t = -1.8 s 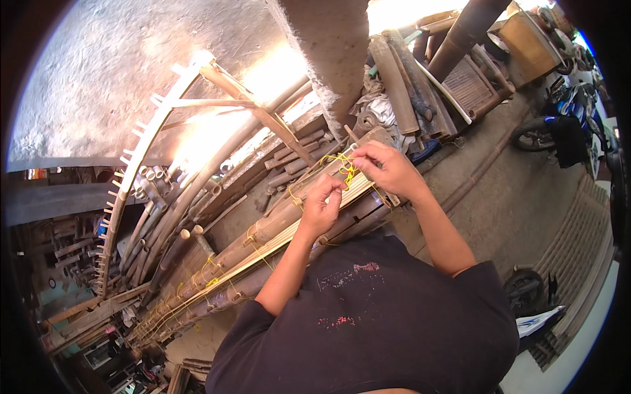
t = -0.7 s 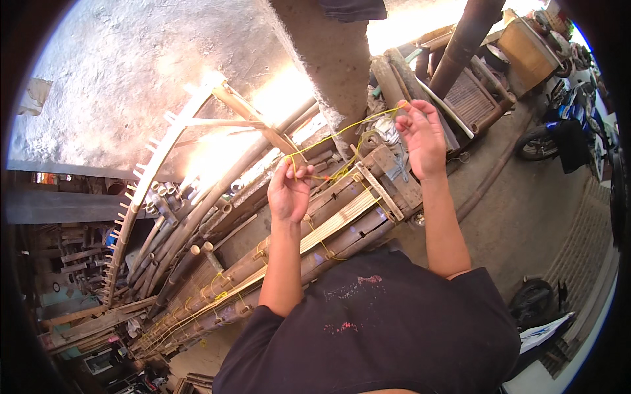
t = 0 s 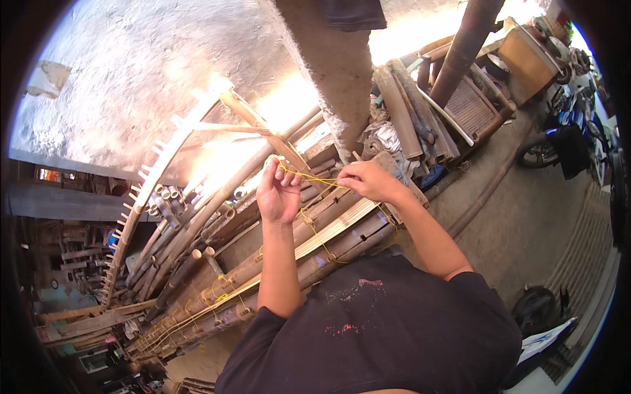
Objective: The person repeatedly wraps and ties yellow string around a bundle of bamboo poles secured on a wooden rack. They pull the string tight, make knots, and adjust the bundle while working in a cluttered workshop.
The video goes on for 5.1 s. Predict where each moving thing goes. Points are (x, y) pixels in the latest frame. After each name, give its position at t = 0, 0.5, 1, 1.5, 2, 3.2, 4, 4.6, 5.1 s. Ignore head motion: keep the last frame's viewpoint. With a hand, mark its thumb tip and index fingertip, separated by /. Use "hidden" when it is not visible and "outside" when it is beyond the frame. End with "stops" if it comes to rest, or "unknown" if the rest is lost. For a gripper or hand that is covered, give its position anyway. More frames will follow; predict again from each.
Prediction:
yellow string: (315, 179) (279, 183) (279, 175) (343, 178) (343, 178) (343, 178) (343, 178) (343, 178) hidden
yellow string: hidden hidden hidden (213, 311) (213, 311) (212, 313) (201, 329) (214, 305) (213, 309)
left hand: (270, 162)/(276, 160) (170, 174)/(171, 182) (189, 173)/(183, 174) (181, 242)/(180, 234) (248, 284)/(243, 279) (214, 263)/(214, 254) (217, 297)/(221, 293) (197, 270)/(201, 266) (201, 309)/(199, 303)
right hand: (341, 183)/(342, 181) (388, 161)/(385, 163) (406, 186)/(402, 190) (303, 290)/(302, 292) (245, 299)/(243, 304) (237, 331)/(235, 324) (204, 327)/(213, 325) (223, 338)/(219, 332) (187, 334)/(184, 335)

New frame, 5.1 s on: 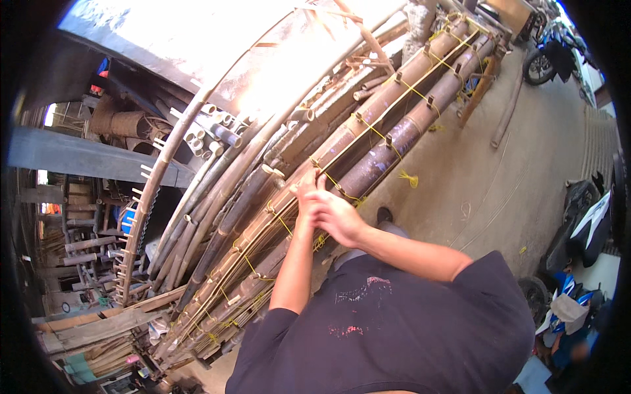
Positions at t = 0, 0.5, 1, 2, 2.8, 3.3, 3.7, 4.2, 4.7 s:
yellow string: (333, 183) (279, 184) (326, 173) stops
yellow string: (284, 225) (284, 225) (266, 219) (235, 209) (283, 225) stops
yellow string: hidden hidden hidden (222, 292) (222, 292) (222, 292) (222, 292) (227, 299) (184, 303)
left hand: (323, 177)/(317, 173) (319, 171)/(320, 166) (301, 142)/(305, 142) (280, 213)/(281, 209) (239, 207)/(239, 201) (250, 247)/(249, 239) (246, 251)/(249, 247) (224, 229)/(226, 225) (238, 284)/(236, 273)
right hand: (324, 194)/(315, 203) (291, 162)/(298, 159) (336, 229)/(348, 231) (245, 213)/(260, 214) (306, 260)/(295, 268) (218, 253)/(234, 243) (258, 301)/(273, 300) (259, 310)/(260, 304) (184, 311)/(188, 307)

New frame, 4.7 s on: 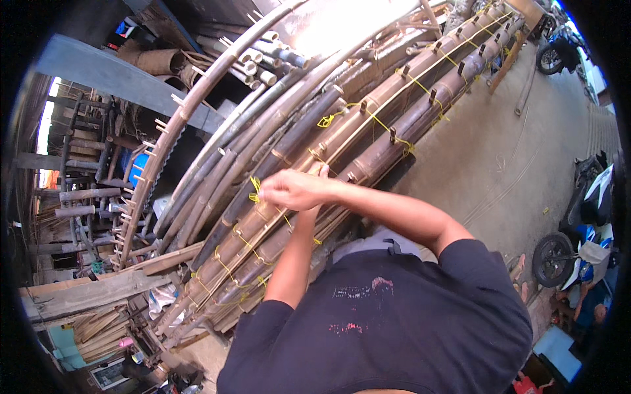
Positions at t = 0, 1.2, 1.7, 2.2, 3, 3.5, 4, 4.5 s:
yellow string: (258, 190) (327, 167) stops
yellow string: (286, 219) (284, 214) (280, 224) (243, 237) (278, 218) stops
yellow string: (250, 246) (250, 246) (250, 246) (250, 246) (250, 246) (248, 248) (224, 234) (247, 246)
left hand: (330, 178)/(325, 166) (267, 167)/(270, 170) (291, 211)/(285, 205) (287, 210)/(285, 207) (259, 169)/(262, 168) (256, 245)/(255, 239) (252, 237)/(255, 234) (232, 202)/(233, 201)
right hand: (271, 188)/(270, 191) (374, 228)/(358, 234) (242, 246)/(246, 253) (205, 259)/(207, 252) (297, 261)/(313, 261) (276, 250)/(270, 252) (226, 250)/(239, 256) (280, 271)/(284, 276)

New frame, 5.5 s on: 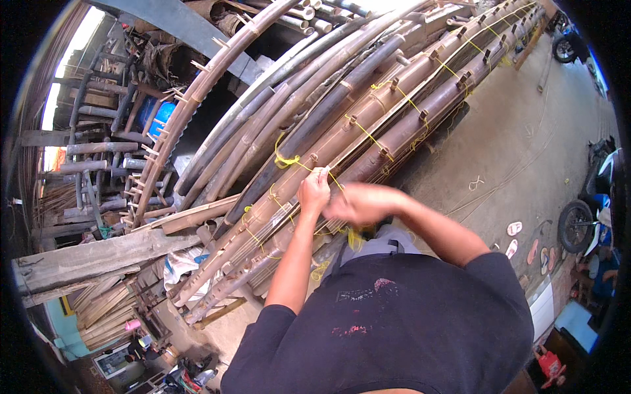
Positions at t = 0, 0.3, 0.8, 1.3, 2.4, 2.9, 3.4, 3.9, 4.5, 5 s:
yellow string: (301, 164) (329, 170) (330, 168) (330, 168) (330, 168) (330, 168) (330, 168) hidden hidden hidden
yellow string: (288, 208) (288, 208) (284, 211) (225, 184) (295, 209) (295, 209) (295, 209) hidden hidden hidden
yellow string: (253, 234) (253, 234) (253, 234) (253, 234) (253, 234) (203, 212) (263, 254) (261, 234) (337, 176) hidden
left hand: (326, 171)/(325, 174) (303, 127)/(308, 128) (278, 200)/(276, 195) (293, 207)/(294, 204) (246, 226)/(247, 225) (265, 231)/(261, 220) (264, 233)/(268, 233) (252, 181)/(253, 181) (364, 116)/(357, 110) (499, 167)/(492, 164)
right hand: (326, 204)/(340, 205) (345, 222)/(356, 223) (318, 231)/(311, 231) (254, 187)/(267, 182) (355, 252)/(343, 256) (209, 252)/(215, 252) (271, 280)/(282, 278) (299, 244)/(304, 258) (436, 214)/(427, 223) (475, 232)/(468, 234)

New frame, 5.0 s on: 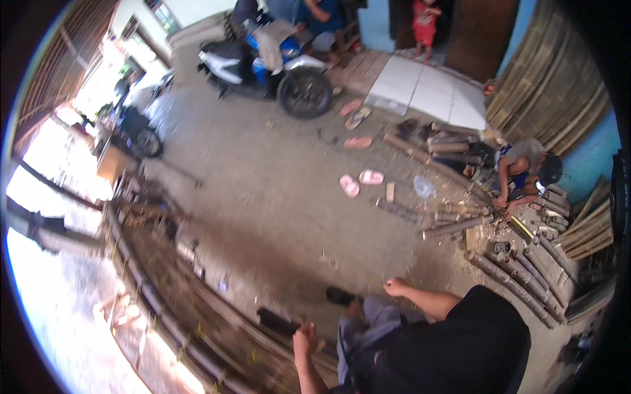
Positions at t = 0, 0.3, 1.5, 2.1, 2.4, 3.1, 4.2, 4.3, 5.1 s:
long thin bamboo strip: hidden hidden (258, 194) (131, 278) (164, 356) (213, 363) hidden hidden (123, 261)
left hand: (313, 324)/(313, 325) (337, 323)/(326, 320) (292, 281)/(290, 283) (158, 301)/(162, 295) outside outside (142, 212)/(142, 218) (139, 212)/(139, 218) (116, 243)/(118, 245)
right hand: (383, 286)/(388, 288) (367, 264)/(371, 265) (310, 221)/(313, 225) (167, 269)/(168, 278) (114, 303)/(118, 313) (223, 371)/(232, 371) (210, 187)/(216, 189) (208, 191)/(214, 194) (142, 217)/(146, 217)

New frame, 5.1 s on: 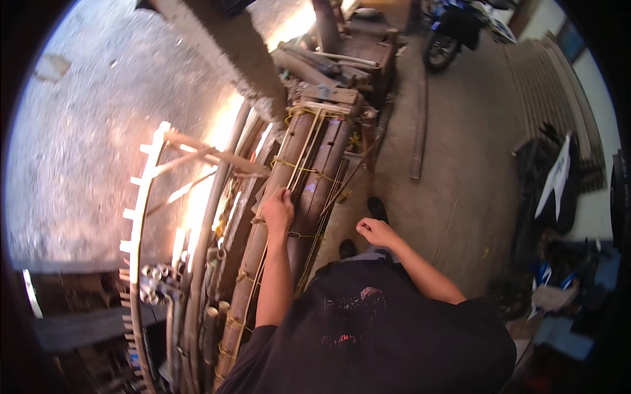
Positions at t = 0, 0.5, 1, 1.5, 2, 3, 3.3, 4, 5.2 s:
long thin bamboo strip: (268, 246) (266, 267) (253, 318) stops
yellow string: (306, 110) (306, 110) (306, 110) (306, 110) (330, 115) (329, 107) (327, 124) (302, 114) (302, 114)
yellow string: (304, 169) (311, 177) (275, 214) (348, 163) (300, 171) stops
yellow string: (298, 234) (298, 234) (298, 234) (298, 234) (298, 234) (298, 234) (282, 244) (255, 259) (272, 219)
yellow string: hidden (259, 286) (259, 286) (259, 286) (259, 286) (259, 286) (259, 286) (259, 286) (219, 323)
left hand: (287, 191)/(287, 191) (304, 184)/(297, 182) (300, 180)/(299, 183) (258, 166)/(256, 169) (325, 135)/(318, 134) (270, 102)/(277, 101) (268, 122)/(262, 118) (278, 231)/(272, 227) (264, 283)/(253, 278)
right hand: (359, 229)/(359, 227) (332, 149)/(325, 152) (285, 179)/(292, 185) (432, 118)/(433, 130) (357, 145)/(356, 151) (356, 152)/(366, 154) (372, 161)/(378, 161) (245, 228)/(249, 219) (223, 317)/(225, 321)

